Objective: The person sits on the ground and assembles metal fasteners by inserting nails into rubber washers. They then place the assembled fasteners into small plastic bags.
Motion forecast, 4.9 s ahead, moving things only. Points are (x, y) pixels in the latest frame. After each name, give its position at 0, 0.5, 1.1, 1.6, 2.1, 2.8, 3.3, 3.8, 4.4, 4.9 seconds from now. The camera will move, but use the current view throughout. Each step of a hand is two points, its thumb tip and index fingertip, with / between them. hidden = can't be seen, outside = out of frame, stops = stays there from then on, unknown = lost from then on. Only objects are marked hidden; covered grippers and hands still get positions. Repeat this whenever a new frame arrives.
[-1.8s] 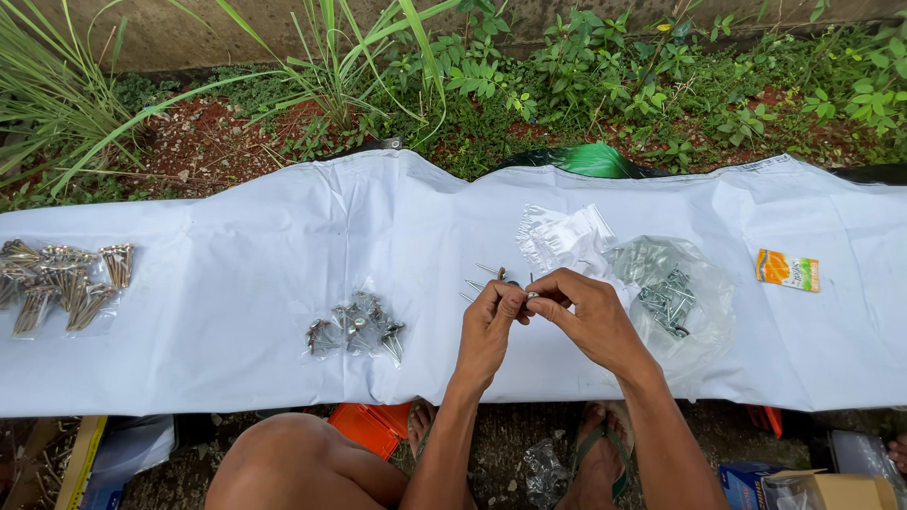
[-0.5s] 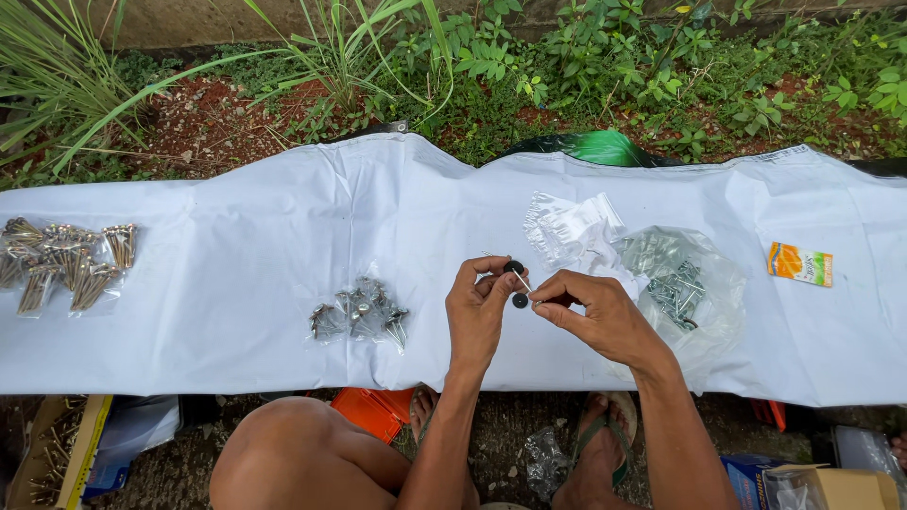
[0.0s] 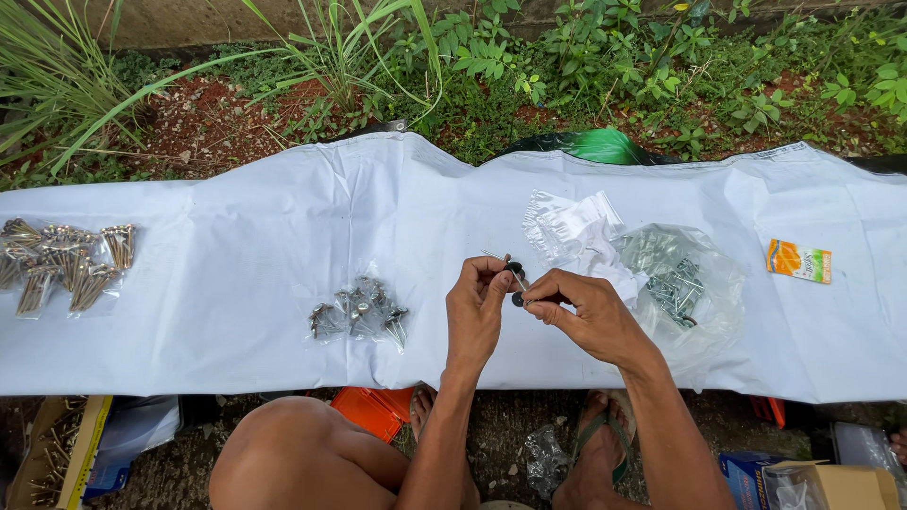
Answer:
metal roofing nail: (520, 280) (510, 278) (528, 282) (517, 280) (495, 260) (500, 252) hidden hidden hidden hidden
brown and black rubber washer: (507, 262) (504, 262) (526, 272) (513, 279) (505, 268) (510, 254) hidden hidden hidden hidden
left hand: (505, 271)/(506, 269) (492, 270)/(496, 271) (519, 275)/(525, 264) (526, 284)/(516, 271) (501, 274)/(497, 274) (477, 280)/(472, 268) (493, 287)/(490, 271) (495, 287)/(488, 279) (499, 277)/(500, 273) (505, 280)/(508, 275)
right hand: (531, 305)/(525, 303) (522, 297)/(519, 295) (528, 289)/(530, 261) (514, 286)/(517, 273) (503, 272)/(506, 267) (520, 251)/(513, 251) (509, 268)/(502, 261) (505, 281)/(505, 262) (562, 243)/(566, 235) (564, 247)/(572, 235)

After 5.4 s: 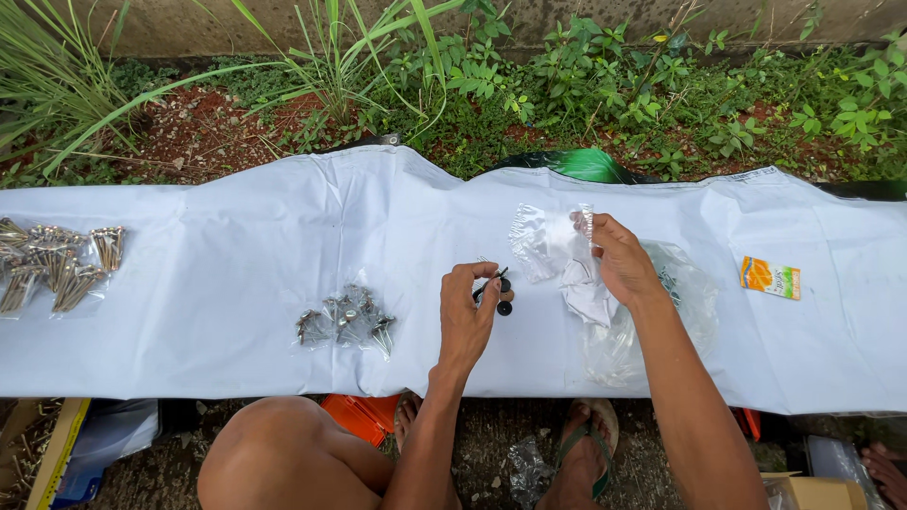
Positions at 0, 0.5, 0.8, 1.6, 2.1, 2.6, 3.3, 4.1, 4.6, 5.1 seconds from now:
small clear plastic bag: (561, 238) (545, 257) (522, 262) (477, 256) (502, 260) (509, 262) (506, 278) (464, 275) (467, 276) (483, 283)
metal roofing nail: hidden hidden hidden hidden hidden hidden hidden (493, 278) (500, 271) (519, 249)
brown and black rubber washer: hidden hidden hidden hidden hidden hidden hidden hidden (500, 277) (519, 249)
left hand: (498, 282)/(499, 271) (532, 262)/(527, 243) (498, 255)/(501, 269) (459, 254)/(462, 262) (489, 263)/(492, 271) (486, 260)/(486, 275) (502, 269)/(495, 264) (442, 249)/(451, 258) (451, 257)/(461, 265) (455, 263)/(463, 281)
right hand: (585, 233)/(583, 228) (555, 245)/(546, 244) (544, 244)/(544, 253) (545, 252)/(547, 253) (521, 246)/(526, 226) (528, 227)/(535, 241) (510, 241)/(511, 262) (501, 285)/(492, 275) (503, 278)/(503, 274) (521, 250)/(519, 249)

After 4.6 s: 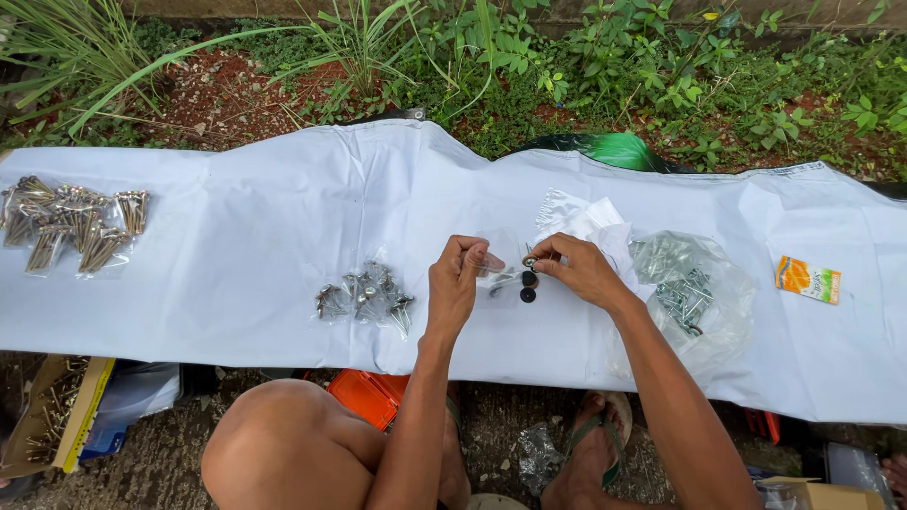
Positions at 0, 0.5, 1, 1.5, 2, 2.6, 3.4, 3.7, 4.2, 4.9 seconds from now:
small clear plastic bag: (497, 259) (515, 268) (522, 286) (517, 286) (511, 292) (515, 283) (530, 282) (531, 287) (529, 283) (522, 284)
metal roofing nail: (529, 256) (553, 235) (548, 221) (519, 245) (520, 231) (528, 234) (552, 231) (556, 222) (551, 232) (520, 263)
brown and black rubber washer: (529, 262) (553, 235) (553, 213) (519, 240) hidden hidden (558, 223) (564, 214) (556, 223) (520, 256)
left hand: (483, 239)/(492, 247) (487, 245)/(493, 264) (512, 255)/(512, 268) (507, 249)/(514, 258) (509, 262)/(522, 254) (498, 252)/(505, 268) (513, 251)/(522, 267) (518, 250)/(531, 269) (515, 250)/(530, 264) (507, 249)/(526, 244)
right hand: (532, 263)/(532, 259) (556, 236)/(553, 235) (563, 212)/(553, 218) (530, 247)/(532, 241) (520, 261)/(520, 252) (530, 245)/(530, 242) (573, 210)/(567, 209) (580, 204)/(573, 201) (568, 212)/(561, 210) (529, 266)/(526, 250)

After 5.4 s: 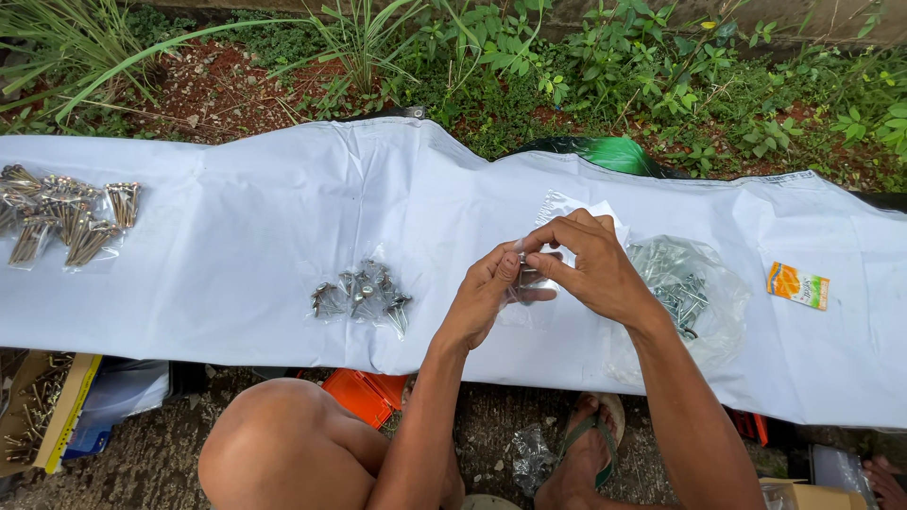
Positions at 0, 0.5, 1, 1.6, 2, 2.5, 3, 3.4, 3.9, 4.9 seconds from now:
small clear plastic bag: (526, 283) (526, 270) (529, 250) (530, 249) (545, 258) (538, 251) (490, 249) (497, 252) (529, 268) (499, 249)
metal roofing nail: (522, 272) (519, 279) (519, 242) (513, 245) (524, 260) (523, 264) (477, 264) (489, 267) (516, 277) (489, 265)
brown and black rubber washer: (525, 248) (524, 239) (523, 231) (519, 234) (527, 247) (521, 252) (473, 252) (485, 254) (514, 266) hidden
nail with rubber washer: hidden hidden hidden hidden hidden hidden (533, 280) (575, 246) (565, 245) (495, 260)
left hand: (516, 249)/(542, 240) (511, 243)/(537, 229) (502, 241)/(525, 232) (495, 236)/(518, 222) (508, 242)/(532, 234) (512, 238)/(533, 227) (465, 246)/(476, 234) (489, 258)/(491, 238) (512, 269)/(524, 251) (479, 255)/(490, 233)
right hand: (525, 259)/(523, 253) (526, 265)/(526, 249) (539, 233)/(555, 215) (536, 240)/(542, 223) (534, 269)/(535, 240) (540, 246)/(526, 241) (531, 298)/(532, 275) (588, 236)/(583, 227) (578, 250)/(575, 231) (569, 246)/(564, 231)

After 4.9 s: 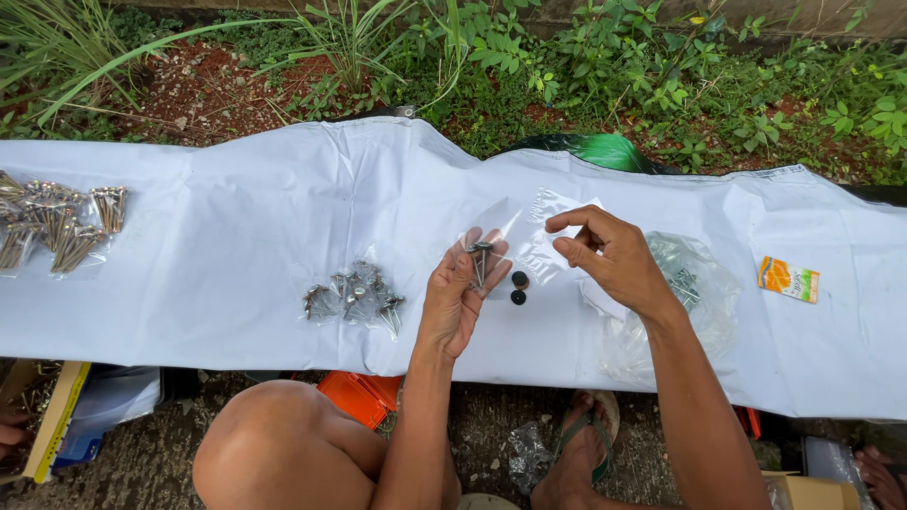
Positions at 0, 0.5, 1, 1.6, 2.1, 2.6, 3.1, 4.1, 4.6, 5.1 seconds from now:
small clear plastic bag: (488, 246) (475, 246) (490, 254) (521, 265) (524, 270) (513, 268) (475, 246) (513, 263) (517, 260) (522, 265)
nail with rubber washer: hidden (503, 276) (576, 222) (548, 244) (520, 267) (512, 270) hidden hidden hidden hidden
nail with rubber washer: hidden hidden hidden hidden hidden hidden (499, 278) (569, 221) (548, 238) (548, 240)
left hand: (467, 252)/(478, 230) (458, 252)/(467, 227) (469, 253)/(484, 233) (496, 265)/(513, 246) (499, 263)/(517, 247) (490, 260)/(508, 242) (451, 246)/(469, 223) (483, 260)/(505, 238) (488, 261)/(507, 236) (502, 266)/(518, 242)
right hand: (557, 243)/(551, 227) (508, 280)/(509, 274) (595, 214)/(584, 206) (562, 230)/(560, 230) (553, 242)/(542, 250) (530, 270)/(530, 256) (504, 282)/(503, 272) (580, 219)/(573, 204) (552, 236)/(554, 233) (557, 242)/(553, 238)

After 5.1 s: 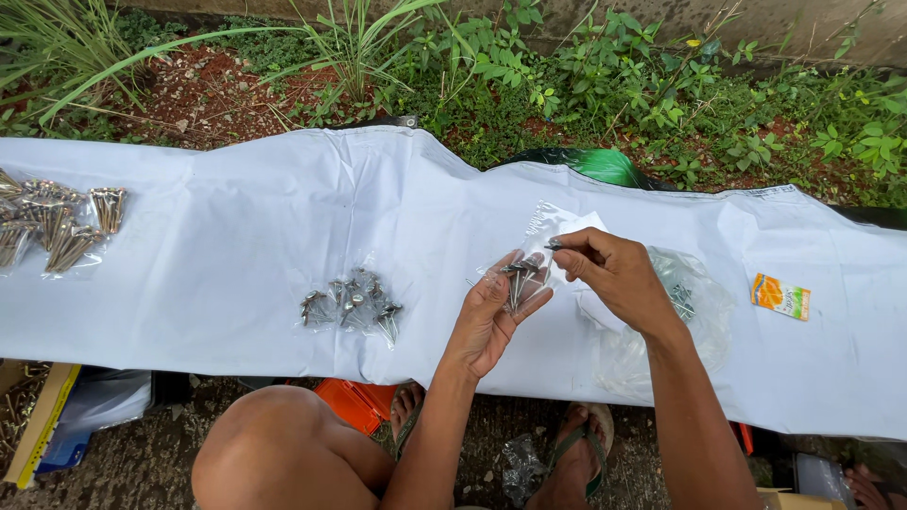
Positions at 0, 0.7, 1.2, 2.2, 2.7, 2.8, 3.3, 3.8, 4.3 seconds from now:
small clear plastic bag: (523, 275) (519, 281) (510, 267) (495, 274) (514, 281) (515, 283) (516, 281) (510, 276) (520, 290)
nail with rubber washer: (550, 251) (534, 268) (518, 262) hidden hidden hidden hidden hidden hidden
nail with rubber washer: hidden hidden hidden (564, 238) (546, 264) (539, 266) (527, 281) (520, 273) hidden
left hand: (504, 275)/(520, 252) (512, 279)/(524, 256) (495, 273)/(504, 245) (460, 274)/(486, 256) (483, 277)/(507, 262) (487, 277)/(510, 261) (491, 278)/(512, 261) (486, 275)/(496, 267) (497, 278)/(519, 268)
right hand: (559, 253)/(554, 249) (544, 264)/(545, 256) (531, 267)/(533, 250) (576, 245)/(566, 234) (564, 266)/(546, 260) (558, 273)/(541, 259) (539, 273)/(536, 251) (540, 266)/(534, 253) (532, 272)/(536, 260)

